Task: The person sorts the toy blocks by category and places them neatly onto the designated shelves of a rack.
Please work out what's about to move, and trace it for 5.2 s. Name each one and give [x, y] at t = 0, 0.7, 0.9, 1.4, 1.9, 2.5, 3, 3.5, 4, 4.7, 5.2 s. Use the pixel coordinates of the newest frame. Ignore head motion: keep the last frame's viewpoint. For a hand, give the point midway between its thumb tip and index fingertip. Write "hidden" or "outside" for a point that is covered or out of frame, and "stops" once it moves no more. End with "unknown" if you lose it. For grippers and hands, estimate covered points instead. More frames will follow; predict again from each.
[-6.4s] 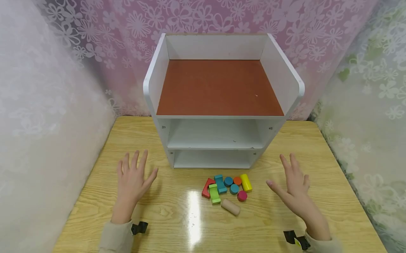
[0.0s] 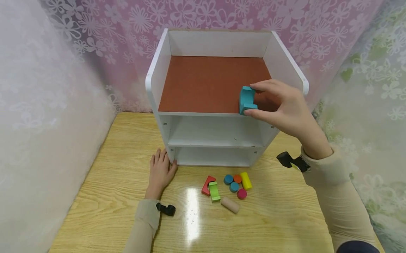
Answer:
right hand: [252, 103] [255, 94] [254, 92] [255, 93] [253, 110] [239, 141] [224, 168] [220, 178] [215, 187] stops

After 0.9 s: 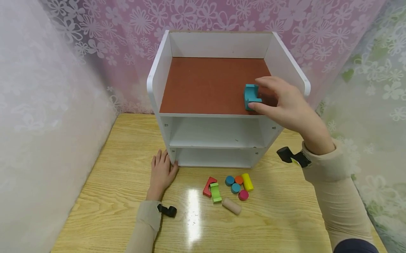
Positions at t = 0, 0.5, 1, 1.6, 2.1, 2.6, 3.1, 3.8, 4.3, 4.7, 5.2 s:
right hand: [255, 94] [256, 96] [253, 114] [240, 145] [224, 171] [220, 180] [216, 189] stops

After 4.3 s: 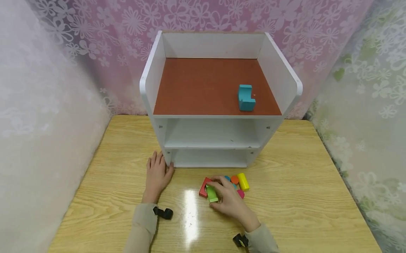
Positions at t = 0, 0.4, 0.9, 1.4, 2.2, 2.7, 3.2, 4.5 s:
lime green arch block: [212, 193] [212, 193] [212, 193] [212, 193] [212, 193] [212, 192] [212, 192] [219, 182]
right hand: [212, 192] [212, 192] [213, 191] [213, 192] [213, 193] [213, 193] [213, 192] [220, 183]

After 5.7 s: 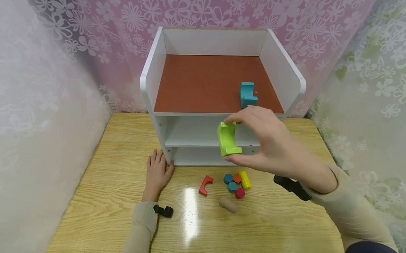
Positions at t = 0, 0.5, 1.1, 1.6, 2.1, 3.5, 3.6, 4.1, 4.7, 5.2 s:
lime green arch block: [228, 139] [223, 105] [219, 92] [217, 92] stops
right hand: [230, 141] [227, 108] [221, 94] [219, 96] [221, 91] [223, 152] [223, 157] [219, 168] [214, 174] [210, 177]

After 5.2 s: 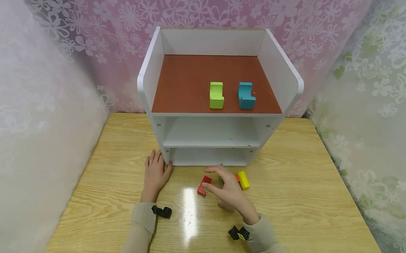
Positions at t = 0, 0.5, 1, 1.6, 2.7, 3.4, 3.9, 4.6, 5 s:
red arch block: [202, 186] [202, 186] [203, 184] [204, 184] [204, 180] [207, 180] [210, 171] [211, 151] [206, 127]
right hand: [208, 178] [208, 182] [208, 185] [209, 184] [207, 180] [209, 179] [213, 170] [212, 151] [208, 128]

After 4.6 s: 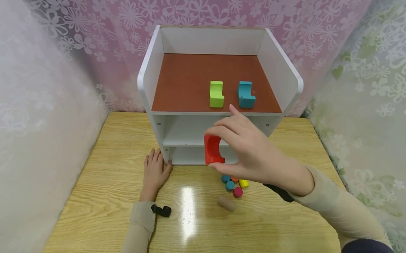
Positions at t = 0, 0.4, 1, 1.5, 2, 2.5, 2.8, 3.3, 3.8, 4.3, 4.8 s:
red arch block: [212, 150] [207, 126] [192, 92] [185, 91] stops
right hand: [213, 149] [209, 126] [192, 96] [186, 94] [183, 93] [183, 87] [193, 85] [209, 97] [219, 127] [228, 158] [237, 168]

